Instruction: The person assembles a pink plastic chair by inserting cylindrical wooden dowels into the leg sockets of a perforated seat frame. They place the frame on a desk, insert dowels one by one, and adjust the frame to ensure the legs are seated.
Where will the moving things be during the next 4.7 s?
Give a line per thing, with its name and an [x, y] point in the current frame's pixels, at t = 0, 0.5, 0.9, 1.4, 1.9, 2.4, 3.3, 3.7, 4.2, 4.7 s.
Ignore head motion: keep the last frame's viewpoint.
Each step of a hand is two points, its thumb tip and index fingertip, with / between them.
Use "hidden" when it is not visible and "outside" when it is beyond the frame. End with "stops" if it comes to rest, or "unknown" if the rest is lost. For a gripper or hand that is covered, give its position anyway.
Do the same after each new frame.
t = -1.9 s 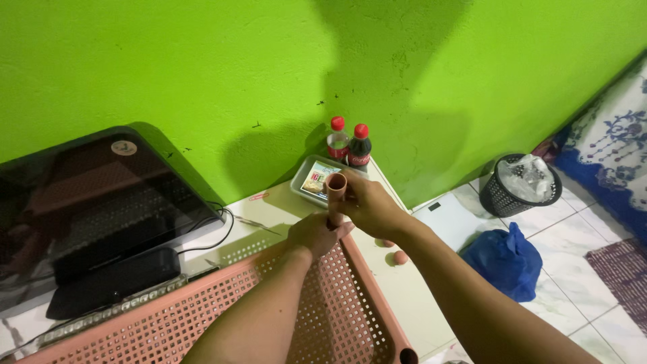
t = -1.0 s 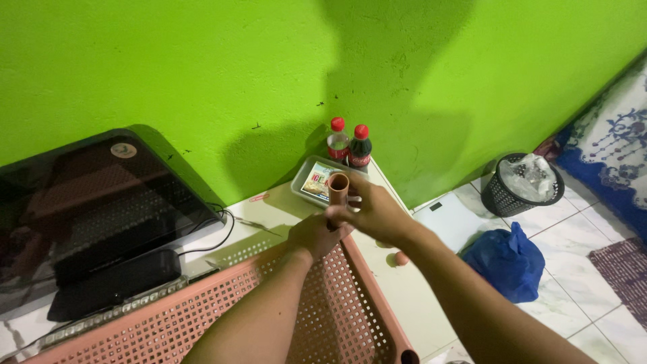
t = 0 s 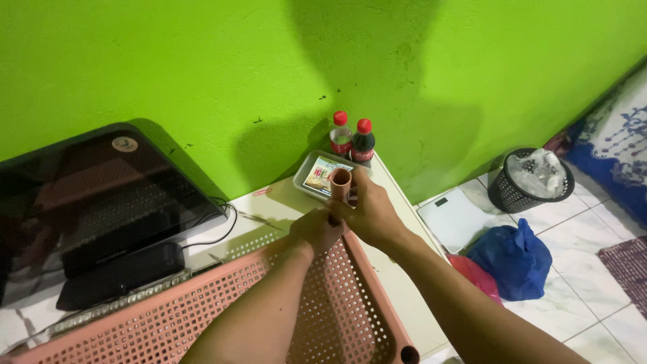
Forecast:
pink perforated plastic tray frame: [227, 326] [219, 332] [221, 335] [224, 335] [216, 336] [217, 336] [203, 327] stops
long pink tube: [339, 196] [339, 197] [339, 195] [338, 197] [337, 198] [339, 197] [336, 186] [228, 217] outside outside
left hand: [347, 223]/[336, 223] [348, 224]/[338, 225] [348, 222]/[337, 222] [346, 222]/[335, 225] [353, 223]/[340, 221] [353, 223]/[341, 225] [352, 214]/[344, 209] [236, 236]/[240, 235] outside outside
right hand: [330, 205]/[344, 183] [335, 206]/[339, 183] [331, 204]/[348, 185] [331, 200]/[341, 182] [332, 211]/[326, 190] [333, 209]/[332, 191] [332, 199]/[328, 196] [215, 238]/[214, 225] [12, 357]/[17, 330] outside

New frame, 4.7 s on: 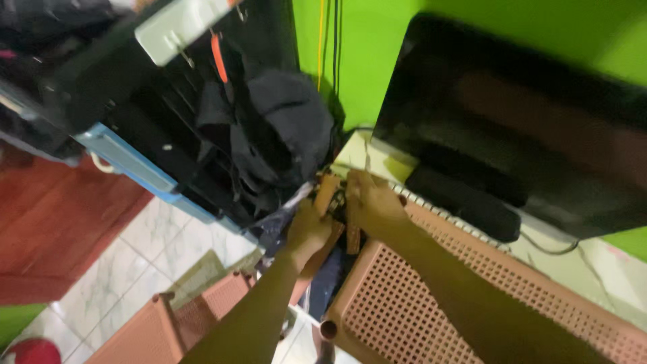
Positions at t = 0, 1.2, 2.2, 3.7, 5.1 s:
pink perforated plastic tray frame: [485, 318] [485, 318] [485, 318] [485, 318] [496, 360]
long pink tube: [321, 202] [307, 216] [312, 206] [306, 217] [290, 215]
long pink tube: [315, 263] [315, 263] [309, 237] [314, 231] [301, 220]
long pink tube: [353, 220] [331, 213] [326, 234] [322, 243] hidden
left hand: [329, 212]/[315, 195] [325, 215]/[318, 212] [327, 193]/[315, 193] [286, 282]/[296, 233] [404, 200]/[382, 202]
right hand: [353, 191]/[352, 176] [327, 197]/[329, 188] [320, 218]/[326, 211] [320, 223]/[327, 211] outside

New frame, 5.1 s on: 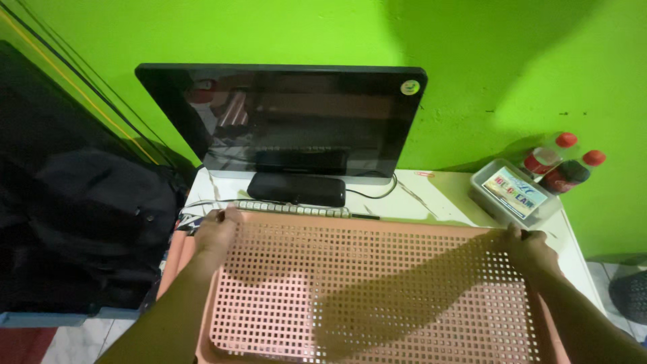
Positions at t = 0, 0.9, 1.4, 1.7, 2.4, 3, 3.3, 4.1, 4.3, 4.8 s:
pink perforated plastic tray frame: [372, 291] [420, 330] outside outside outside outside outside outside outside outside
left hand: [232, 205]/[225, 216] [175, 173]/[169, 176] [114, 305]/[100, 272] outside outside outside outside outside outside outside
right hand: [513, 226]/[535, 239] [640, 186]/outside outside outside outside outside outside outside outside outside

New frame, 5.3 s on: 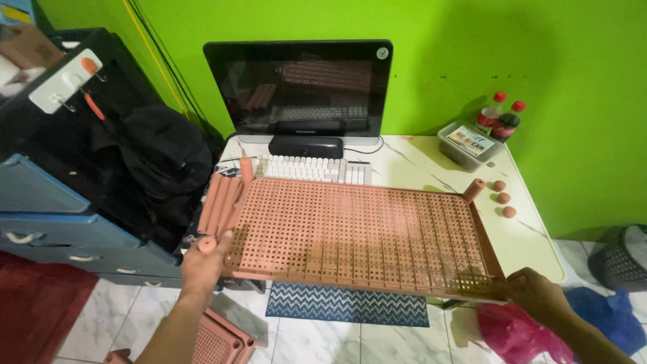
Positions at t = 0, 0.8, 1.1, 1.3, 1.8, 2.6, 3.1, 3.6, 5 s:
pink perforated plastic tray frame: [359, 236] [359, 232] [356, 229] [356, 229] [357, 243] [351, 236] [353, 257] [351, 241] [359, 242]
short pink leg peg: [517, 285] [511, 288] [503, 290] [508, 290] [514, 294] [506, 288] [510, 306] [511, 300] [502, 293]
left hand: [229, 235]/[222, 241] [213, 236]/[205, 229] [216, 234]/[204, 226] [226, 235]/[203, 244] [233, 251]/[220, 263] [241, 256]/[237, 263] [385, 279]/[372, 252] [439, 300]/[450, 286] [445, 285]/[444, 285]
right hand: [500, 288]/[509, 292] [494, 293]/[495, 288] [487, 301]/[498, 294] [500, 300]/[494, 295] [493, 292]/[504, 306] [487, 284]/[493, 296] [488, 291]/[503, 312] [505, 302]/[506, 305] [507, 311]/[504, 303]

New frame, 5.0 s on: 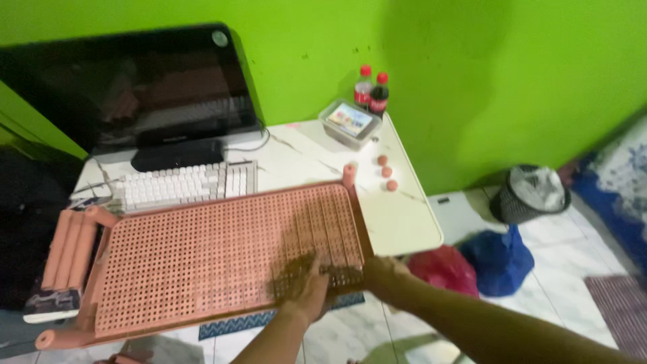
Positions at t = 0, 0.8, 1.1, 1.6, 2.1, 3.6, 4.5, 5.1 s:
pink perforated plastic tray frame: [227, 260] [236, 257] [226, 267] [236, 262] stops
left hand: [322, 283]/[325, 280] [346, 303]/[333, 263] [343, 313]/[333, 267] [337, 307]/[335, 264] [326, 310]/[332, 266] stops
right hand: [383, 291]/[380, 283] [378, 282]/[381, 277] [381, 290]/[386, 286] [369, 285]/[374, 272] [357, 271]/[367, 282] [361, 261]/[372, 269] [363, 255]/[372, 270] [360, 275]/[372, 270]

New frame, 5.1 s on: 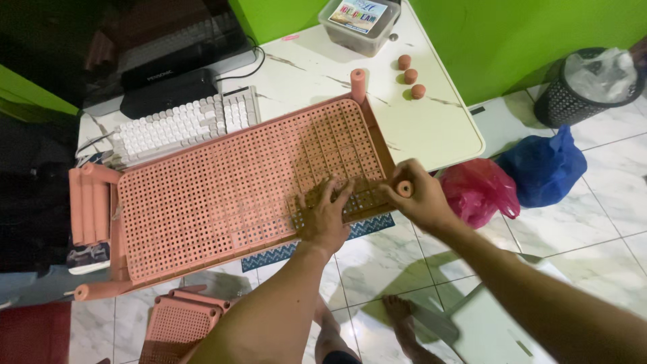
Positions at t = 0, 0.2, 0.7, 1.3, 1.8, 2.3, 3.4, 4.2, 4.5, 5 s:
short pink leg peg: [404, 189] [404, 189] [401, 187] [407, 185] [406, 183] [401, 172] [299, 145] [318, 128] [317, 109] hidden
left hand: [349, 228]/[353, 182] [347, 230]/[354, 181] [349, 229]/[351, 184] [347, 228]/[352, 183] [349, 228]/[352, 179] [319, 210]/[306, 183] [301, 150]/[307, 131] [326, 146]/[312, 114] [319, 116]/[311, 88] [314, 117]/[316, 94]
right hand: [383, 191]/[397, 183] [386, 182]/[398, 181] [385, 192]/[397, 197] [384, 174]/[396, 186] [382, 174]/[394, 186] [377, 160]/[391, 171] [291, 132]/[294, 129] [315, 121]/[323, 123] [318, 91]/[324, 80] [337, 62]/[347, 65]

